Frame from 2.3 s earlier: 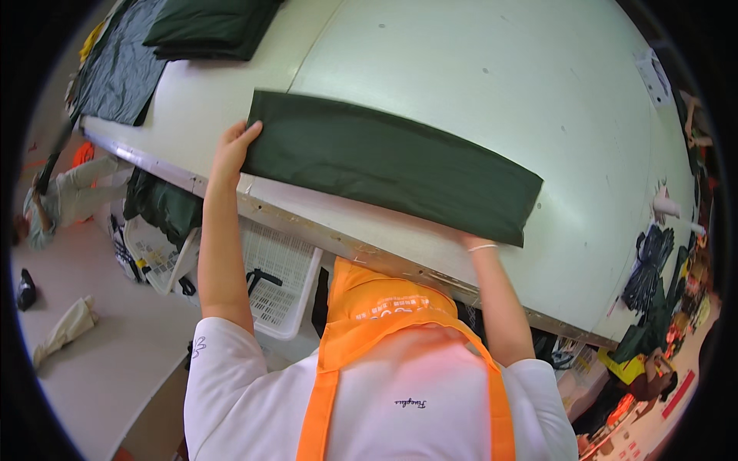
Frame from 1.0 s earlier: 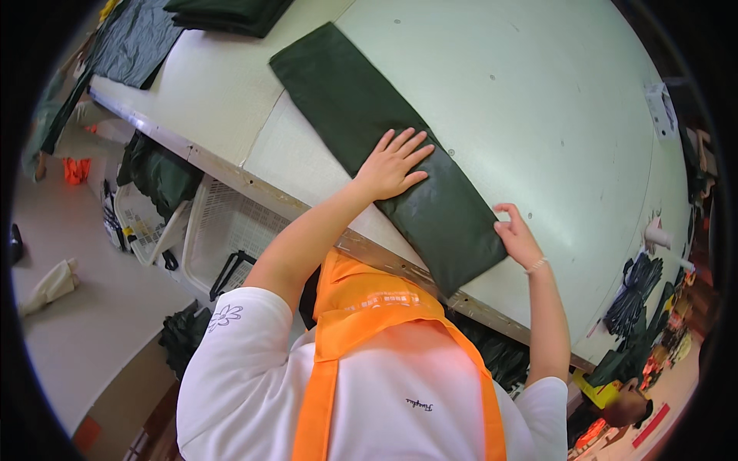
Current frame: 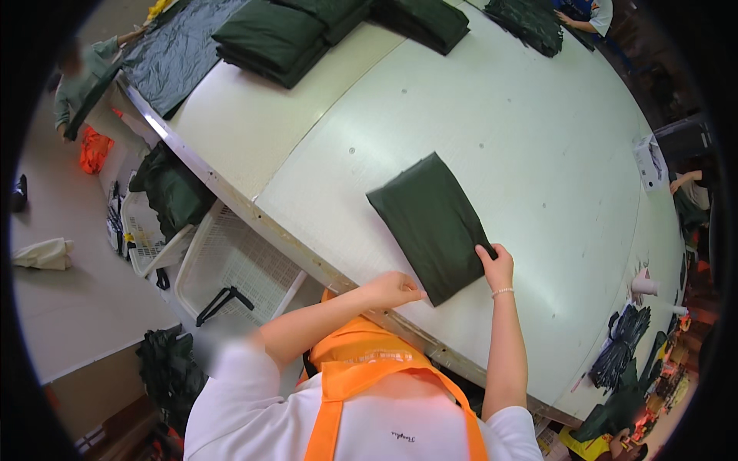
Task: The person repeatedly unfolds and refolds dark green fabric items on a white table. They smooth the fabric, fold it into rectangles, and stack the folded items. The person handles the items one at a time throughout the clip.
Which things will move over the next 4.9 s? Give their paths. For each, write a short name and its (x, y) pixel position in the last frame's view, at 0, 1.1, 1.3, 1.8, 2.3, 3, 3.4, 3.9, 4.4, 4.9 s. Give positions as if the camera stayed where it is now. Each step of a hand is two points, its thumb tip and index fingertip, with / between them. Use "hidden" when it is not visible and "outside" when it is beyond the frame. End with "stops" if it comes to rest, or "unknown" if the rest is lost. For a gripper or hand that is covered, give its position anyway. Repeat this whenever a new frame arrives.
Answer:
dark green rain pants: (432, 227) (396, 51) stops
dark green rain pants: hidden hidden hidden outside outside (494, 436) (595, 459) (449, 269) (431, 257) (440, 262)
left hand: (426, 289)/(422, 282) (337, 116)/(328, 97) (334, 122)/(327, 103) (326, 113)/(319, 97) (404, 253)/(414, 235) (460, 369)/(481, 353) (476, 361)/(482, 339) (367, 204)/(371, 208) (340, 197)/(313, 174) (402, 223)/(395, 189)
right hand: (479, 247)/(488, 245) (395, 88)/(401, 68) unknown

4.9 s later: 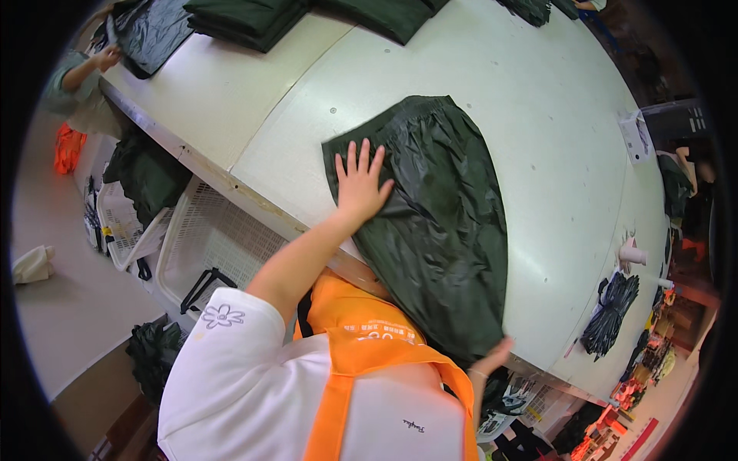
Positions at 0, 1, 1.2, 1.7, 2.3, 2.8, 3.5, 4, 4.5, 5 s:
dark green rain pants: (432, 225) (404, 204) (421, 218) (503, 234) (514, 215) (423, 224) (427, 247) (415, 232) (401, 205) (402, 203)
left hand: (392, 184)/(384, 148) (392, 217)/(393, 177) (357, 206)/(368, 163) (337, 173)/(361, 151) (346, 186)/(373, 165) (286, 183)/(264, 162) (267, 211)/(254, 215) (377, 212)/(359, 176) (380, 223)/(366, 185) (384, 224)/(367, 185)
right hand: (508, 342)/(509, 335) (488, 273)/(507, 249) (526, 318)/(548, 305) (597, 299)/(595, 303) (630, 308)/(630, 301) (525, 352)/(525, 359) (555, 357)/(557, 358) (430, 223)/(430, 214) (380, 213)/(383, 210) (377, 197)/(377, 198)

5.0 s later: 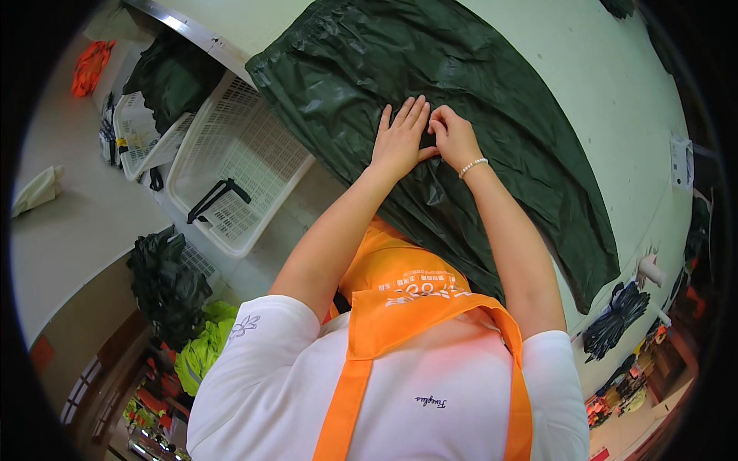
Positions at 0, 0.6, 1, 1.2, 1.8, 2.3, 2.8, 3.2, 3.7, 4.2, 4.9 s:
dark green rain pants: (461, 133) (461, 132) (456, 129) (453, 132) (471, 158) (489, 195) (517, 265) (551, 295) (582, 263) (566, 204) (562, 209)
left hand: (436, 151)/(426, 106) (436, 150)/(426, 105) (435, 149)/(427, 107) (433, 150)/(426, 106) (409, 118)/(401, 85) (254, 107)/(259, 110) (240, 43)/(255, 37) outside outside (451, 154)/(469, 112) (415, 116)/(428, 88)
right hand: (435, 121)/(435, 121) (438, 128)/(438, 123) (436, 132)/(436, 130) (433, 132)/(431, 129) (370, 260)/(361, 238) (512, 356)/(515, 359) (566, 386)/(565, 382) (586, 405)/(590, 397) (635, 338)/(632, 332) (604, 273)/(603, 276) (577, 302)/(570, 308)

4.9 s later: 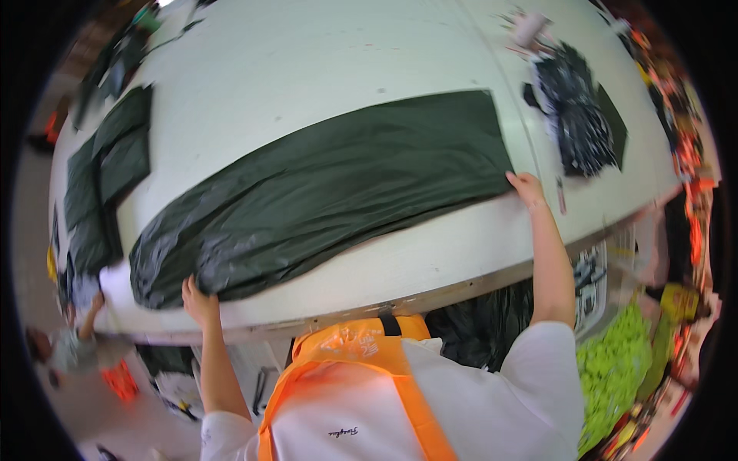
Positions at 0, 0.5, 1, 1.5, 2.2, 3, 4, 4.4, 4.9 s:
dark green rain pants: (323, 190) (279, 231) (249, 245) (218, 259) (204, 247) (244, 231) (362, 190) (364, 199) (349, 220)
left hand: (206, 289)/(191, 273) (203, 308)/(178, 304) (134, 267)/(132, 272) (150, 258)/(152, 254) (144, 254)/(160, 260) (232, 279)/(218, 249) (275, 268)/(262, 231) (225, 286)/(212, 259) (312, 228)/(313, 194)
right hand: (509, 174)/(515, 184) (536, 189)/(543, 177) (298, 157)/(306, 148) (205, 209)/(215, 211) (202, 228)/(191, 209) (202, 195)/(209, 184) (513, 121)/(529, 117) (470, 225)/(477, 205) (469, 172)/(475, 163)

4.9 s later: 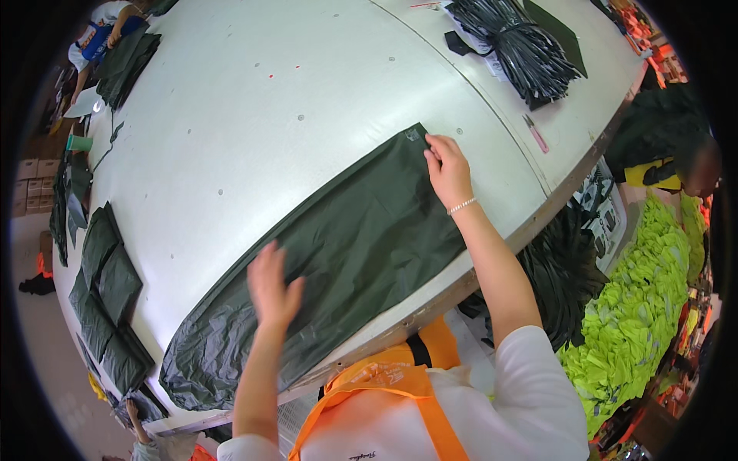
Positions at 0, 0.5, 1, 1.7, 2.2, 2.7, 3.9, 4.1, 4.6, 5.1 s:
dark green rain pants: (329, 259) (347, 237) (345, 236) (346, 236) (345, 235) (343, 235) (356, 226) (356, 226) (357, 224) (354, 243)
left hand: (298, 282)/(282, 252) (406, 175)/(399, 149) (408, 176)/(400, 147) (409, 173)/(402, 145) (405, 175)/(396, 147) (405, 171)/(397, 145) (399, 129)/(397, 130) (401, 129)/(398, 129) (401, 128)/(399, 128) (384, 153)/(385, 139)
right hand: (426, 157)/(427, 144) (410, 145)/(412, 143) (415, 136)/(417, 135) (414, 131)/(419, 136) (447, 114)/(448, 116) (411, 136)/(410, 134) (410, 135)/(410, 132) (412, 139)/(412, 136) (413, 143)/(413, 138) (523, 251)/(520, 246)

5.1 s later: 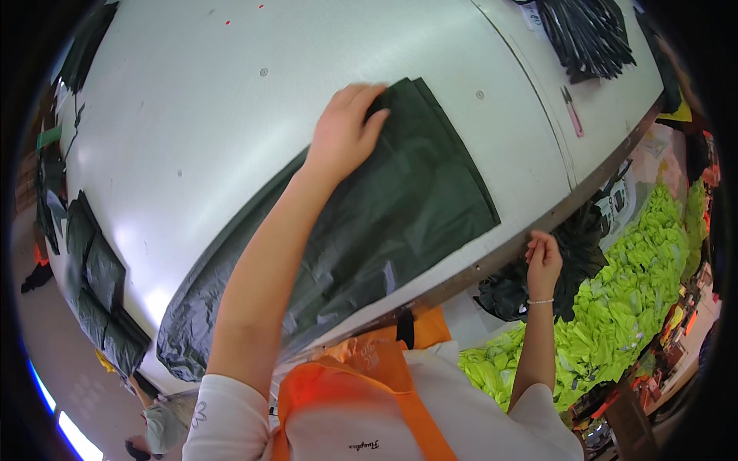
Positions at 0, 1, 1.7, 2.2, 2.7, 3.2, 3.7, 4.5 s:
dark green rain pants: (334, 236) (239, 309) (252, 304) (242, 317) (234, 322) (268, 283) (280, 259) (254, 255)
left hand: (378, 116)/(380, 97) (220, 368)/(200, 356) (208, 333)/(209, 334) (219, 336)/(212, 333) (190, 348)/(196, 349) (236, 319)/(208, 312) (211, 320)/(189, 309) (309, 250)/(276, 223)
right hand: (534, 245)/(531, 239) (439, 223)/(397, 201) (464, 159)/(466, 120) unknown

